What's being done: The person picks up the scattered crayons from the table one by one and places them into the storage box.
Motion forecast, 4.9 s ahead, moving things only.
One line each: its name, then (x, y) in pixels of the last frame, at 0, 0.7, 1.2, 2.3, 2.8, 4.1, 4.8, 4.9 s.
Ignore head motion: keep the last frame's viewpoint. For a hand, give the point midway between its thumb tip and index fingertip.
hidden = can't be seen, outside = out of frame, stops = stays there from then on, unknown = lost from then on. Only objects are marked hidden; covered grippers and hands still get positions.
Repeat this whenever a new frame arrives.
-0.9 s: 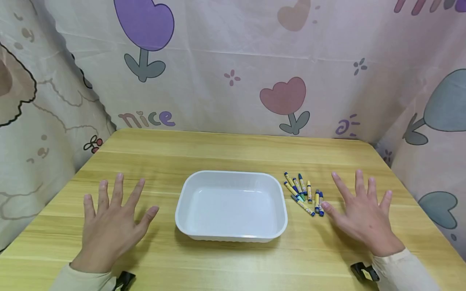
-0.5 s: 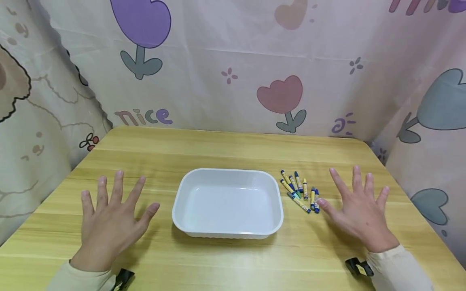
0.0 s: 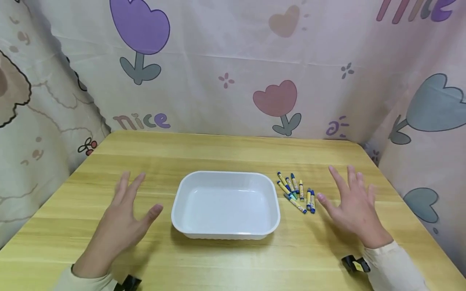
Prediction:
blue crayon with yellow wrapper: (312, 201) (312, 201) (312, 201) (315, 185) (306, 175) (268, 168) (248, 184) (246, 186)
left hand: (147, 190) (175, 209) (178, 214) (177, 206) stops
right hand: (322, 180) (314, 186) (307, 197) (310, 180) (300, 169) (260, 164) (236, 183) (234, 185)

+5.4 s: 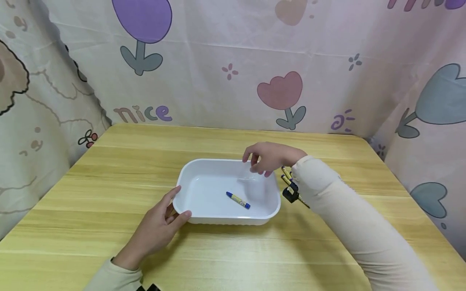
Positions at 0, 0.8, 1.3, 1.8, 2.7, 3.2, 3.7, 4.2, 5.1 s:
gray crayon with yellow wrapper: (313, 192) (313, 192) (313, 192) (314, 193) (317, 194) (318, 182) (297, 168) (282, 161) (253, 168)
right hand: (243, 169) (293, 162) (310, 180) (312, 188) (309, 188) (309, 177) (289, 163) (272, 155) (241, 164)

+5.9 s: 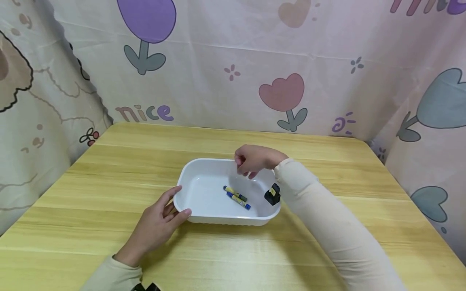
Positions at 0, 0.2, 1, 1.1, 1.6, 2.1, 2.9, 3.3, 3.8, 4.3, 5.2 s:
yellow crayon with yellow wrapper: (307, 186) (307, 186) (307, 186) (307, 186) (307, 186) (308, 187) (307, 176) (299, 169) (284, 163) (269, 164) (246, 173)
right hand: (235, 171) (245, 163) (291, 171) (294, 174) (301, 182) (304, 183) (302, 174) (292, 165) (276, 161) (261, 162) (236, 173)

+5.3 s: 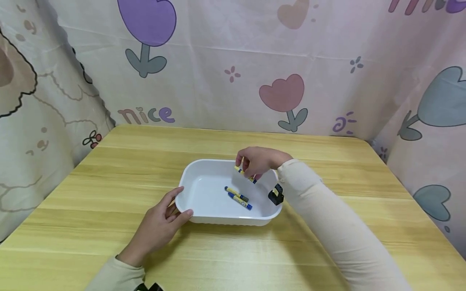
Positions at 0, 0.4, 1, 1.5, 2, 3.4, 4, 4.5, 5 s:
yellow crayon with yellow wrapper: (245, 175) (239, 191) stops
teal crayon with yellow wrapper: (300, 178) (300, 178) (300, 178) (300, 178) (301, 179) (298, 170) (285, 161) (267, 162) (253, 167)
right hand: (236, 174) (237, 172) (265, 160) (290, 165) (298, 176) (293, 169) (279, 160) (260, 162) (244, 167)

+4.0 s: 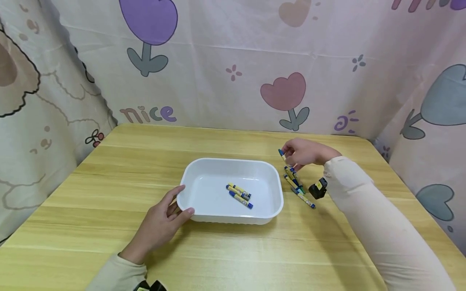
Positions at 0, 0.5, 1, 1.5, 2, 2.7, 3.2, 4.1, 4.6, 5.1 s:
teal crayon with yellow wrapper: (287, 160) (269, 161) (255, 166) (242, 180) (240, 186) stops
green crayon with yellow wrapper: (299, 183) (299, 183) (299, 183) (299, 183) (299, 183) (299, 183) (300, 182) (300, 176) (292, 169) (283, 164)
right hand: (280, 159) (262, 161) (246, 166) (238, 170) (256, 159) (287, 166) (293, 178) (291, 170) (283, 163) (272, 159)

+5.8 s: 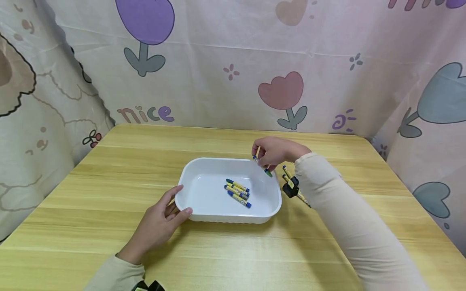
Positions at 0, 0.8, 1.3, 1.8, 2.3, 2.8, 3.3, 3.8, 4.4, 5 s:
green crayon with yellow wrapper: (262, 167) (248, 174) (244, 184) stops
dark blue crayon with yellow wrapper: (288, 173) (288, 173) (288, 173) (288, 173) (288, 173) (289, 175) (291, 175) (287, 167) (278, 164) (261, 166)
right hand: (251, 162) (235, 170) (241, 166) (258, 160) (277, 164) (282, 170) (284, 170) (280, 161) (268, 158) (250, 160)

